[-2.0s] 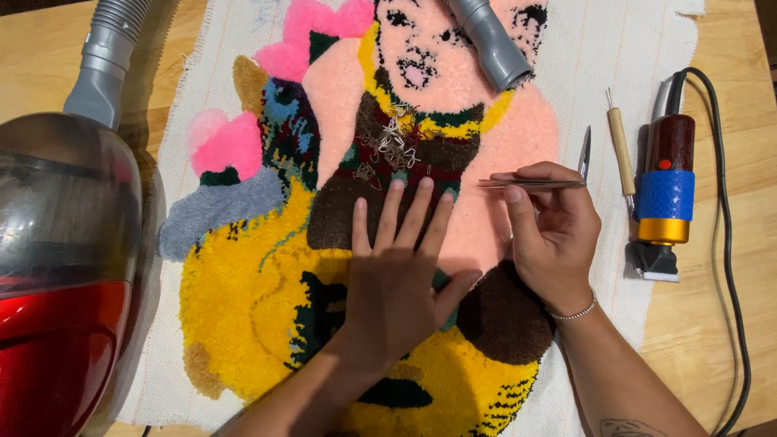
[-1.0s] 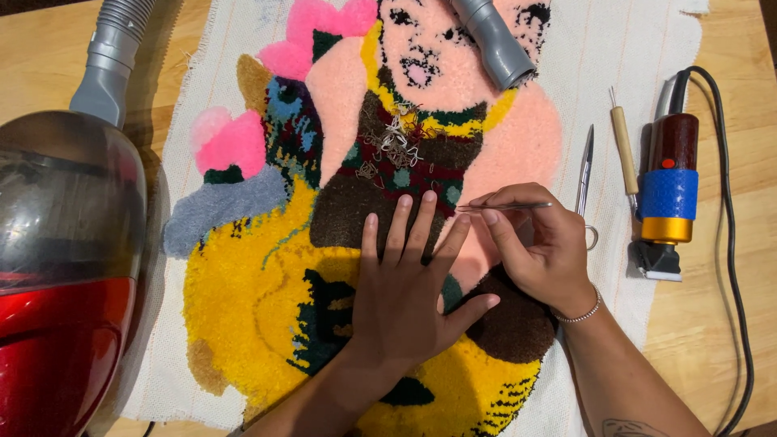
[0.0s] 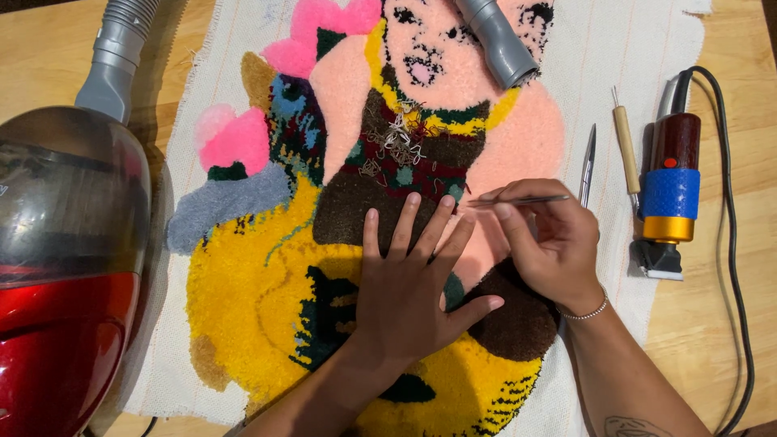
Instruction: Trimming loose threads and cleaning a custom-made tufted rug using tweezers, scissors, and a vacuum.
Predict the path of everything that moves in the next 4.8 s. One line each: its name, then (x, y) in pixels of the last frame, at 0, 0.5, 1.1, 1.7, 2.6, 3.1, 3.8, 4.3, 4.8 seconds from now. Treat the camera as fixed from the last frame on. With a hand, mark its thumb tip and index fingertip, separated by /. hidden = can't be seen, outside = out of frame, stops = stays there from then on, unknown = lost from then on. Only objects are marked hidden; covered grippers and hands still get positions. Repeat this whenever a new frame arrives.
metal tweezers: (518, 200) (497, 209) (498, 210) (507, 208) (523, 207) (497, 213) (550, 190) (575, 197) (498, 154)
left hand: (497, 301)/(464, 218) (498, 300)/(464, 219) (499, 299)/(463, 220) (498, 301)/(465, 217) (497, 303)/(465, 221) (498, 304)/(463, 223) (500, 302)/(474, 217) (490, 292)/(460, 215) (479, 278)/(436, 217)
right hand: (500, 210)/(503, 195) (484, 217)/(483, 206) (484, 217)/(485, 207) (492, 212)/(496, 203) (497, 210)/(500, 203) (481, 219)/(485, 209) (528, 190)/(539, 181) (570, 191)/(553, 201) (463, 182)/(508, 184)

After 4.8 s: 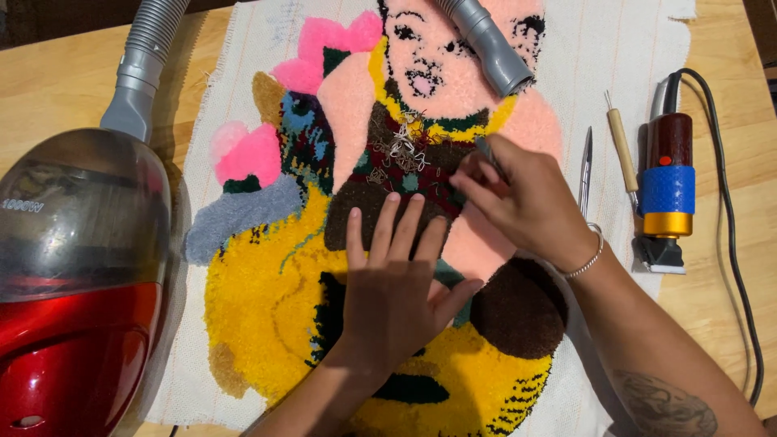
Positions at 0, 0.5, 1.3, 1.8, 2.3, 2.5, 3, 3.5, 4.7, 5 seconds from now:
metal tweezers: (488, 155) (554, 158) (566, 171) (578, 180) (541, 190) (535, 209) (533, 216) (518, 225) (530, 213) (533, 208)
left hand: (477, 276)/(432, 219) (495, 278)/(431, 196) (544, 325)/(479, 223) (504, 303)/(482, 210) (465, 216)/(414, 129) (462, 215)/(415, 129) (461, 221)/(419, 129) (457, 222)/(422, 133) (454, 214)/(420, 131) (455, 224)/(421, 131)
right hand: (457, 184)/(500, 184) (588, 119)/(549, 151) (601, 136)/(552, 161) (617, 141)/(566, 164) (527, 200)/(518, 188) (516, 219)/(515, 202) (510, 223)/(519, 203) (500, 232)/(505, 214) (515, 222)/(519, 208) (512, 218)/(519, 199)

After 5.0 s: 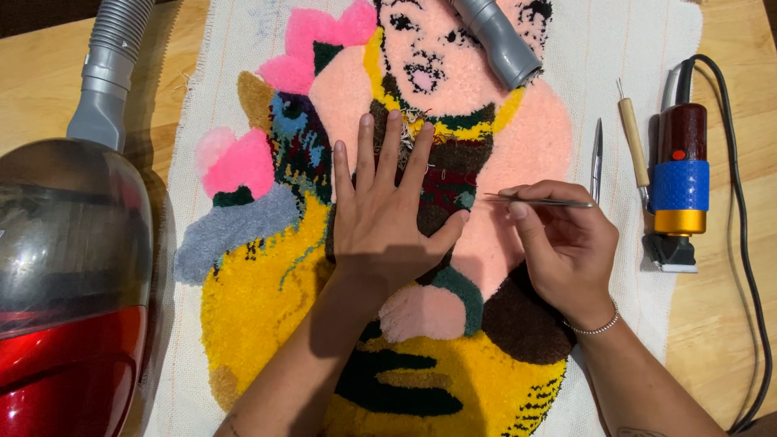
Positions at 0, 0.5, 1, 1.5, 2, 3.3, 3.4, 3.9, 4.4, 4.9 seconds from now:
metal tweezers: (539, 200) (509, 221) (522, 211) (537, 202) (508, 221) (545, 199) (549, 193) (549, 192) (579, 179) (592, 181)
left hand: (458, 217)/(422, 120) (457, 214)/(420, 121) (456, 212)/(421, 120) (459, 212)/(421, 121) (455, 209)/(421, 121) (456, 203)/(424, 119) (466, 215)/(432, 122) (475, 220)/(427, 120) (475, 231)/(439, 155) (434, 147)/(425, 141)
right hand: (517, 210)/(524, 191) (495, 230)/(494, 213) (509, 221)/(511, 205) (515, 211)/(523, 192) (496, 228)/(496, 215) (521, 205)/(530, 190) (525, 198)/(536, 183) (521, 198)/(531, 182) (552, 181)/(557, 167) (564, 174)/(564, 164)

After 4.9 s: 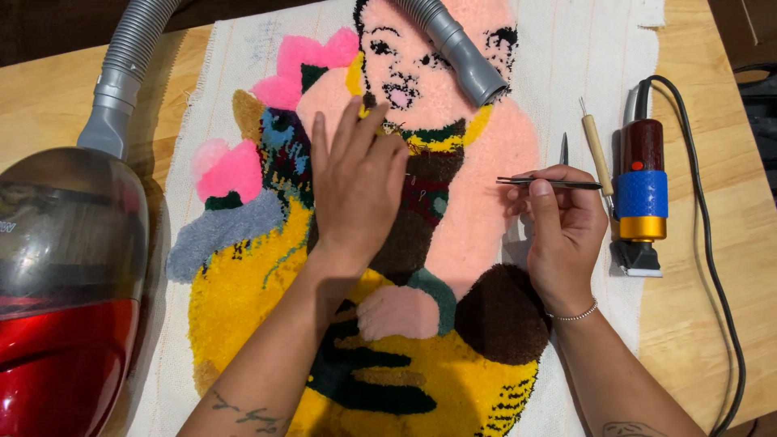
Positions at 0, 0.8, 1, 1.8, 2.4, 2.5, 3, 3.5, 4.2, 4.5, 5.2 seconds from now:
metal tweezers: (550, 183) (559, 209) (562, 215) (584, 348) stops
steel scissors: (565, 151) (565, 151) (565, 151) (565, 151) (575, 204) (581, 203) (544, 277) (456, 316) (451, 311) stops
left hand: (417, 161)/(409, 156) (414, 196)/(382, 137) (452, 242)/(393, 155) (435, 318)/(425, 190) (458, 306)/(421, 181) (457, 304)/(420, 180) (436, 239)/(408, 159) stops
right hand: (537, 184)/(538, 175) (538, 191)/(535, 182) (537, 191)/(535, 183) (550, 291)/(568, 277) (572, 255)/(590, 243) (577, 255)/(596, 245) (548, 323)/(518, 320) (478, 348)/(438, 349) (457, 342)/(432, 351) stops

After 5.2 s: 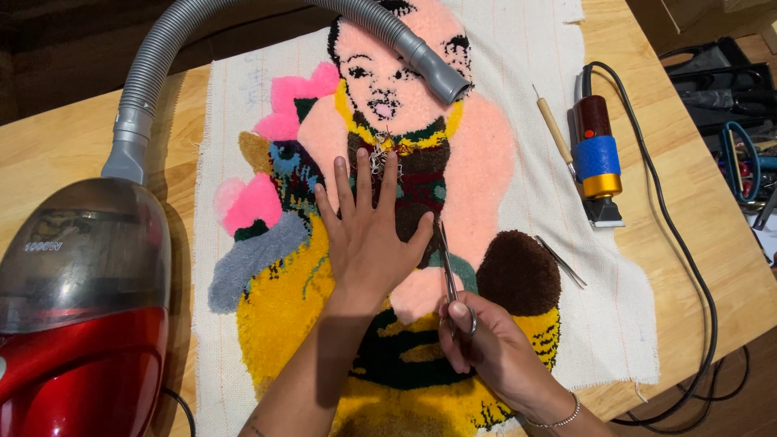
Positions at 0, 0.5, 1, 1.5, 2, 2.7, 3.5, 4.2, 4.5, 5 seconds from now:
steel scissors: (448, 274) (445, 273) (444, 272) (451, 274) (446, 268) (452, 270) (452, 265) (470, 270) (472, 273) (543, 175)
left hand: (427, 218)/(389, 154) (426, 218)/(389, 154) (428, 217)/(389, 154) (427, 217)/(390, 153) (428, 217)/(389, 153) (428, 217)/(389, 152) (427, 218)/(388, 152) (444, 226)/(424, 193) (442, 203)/(449, 213) (386, 202)/(360, 212)
right hand: (457, 302)/(439, 317) (446, 302)/(430, 317) (442, 305)/(430, 317) (462, 294)/(441, 316) (449, 294)/(435, 312) (465, 291)/(442, 313) (458, 287)/(442, 308) (503, 287)/(472, 308) (515, 299)/(473, 320) (532, 212)/(549, 206)

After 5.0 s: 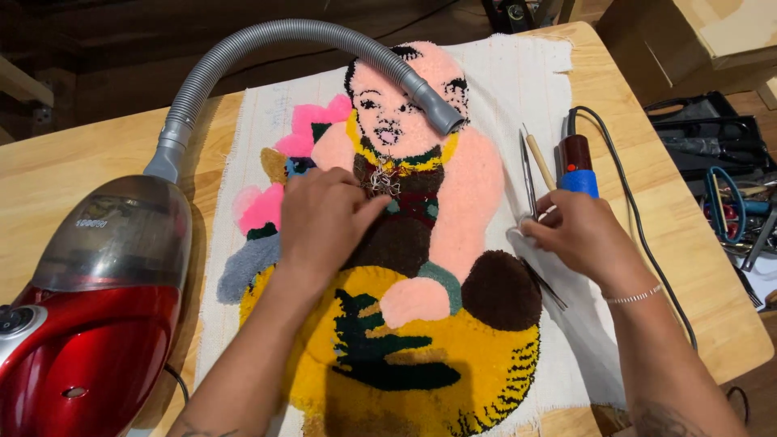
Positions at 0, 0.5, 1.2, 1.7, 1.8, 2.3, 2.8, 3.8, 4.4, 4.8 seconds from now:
steel scissors: (529, 188) (478, 168) stops
grey vacuum hose with nozzle: (432, 106) (432, 117) (390, 124) (369, 129) (363, 148) (416, 178) (415, 225) (418, 181) (416, 210) (427, 177)
left hand: (384, 203)/(361, 211) (125, 283)/(52, 254) (76, 329)/(7, 319) (90, 325)/(10, 321) (85, 321)/(11, 325) (80, 321)/(10, 326) (106, 293)/(46, 291) (421, 291)/(361, 201) (425, 293)/(363, 207) (423, 293)/(363, 208)
right hand: (521, 223)/(537, 219) (440, 118)/(449, 98) (392, 128)/(397, 130) (369, 132)/(379, 133) (363, 152)/(368, 150) (422, 188)/(408, 167) (426, 243)/(419, 222) (427, 197)/(418, 169) (426, 218)/(402, 188) (433, 188)/(424, 162)

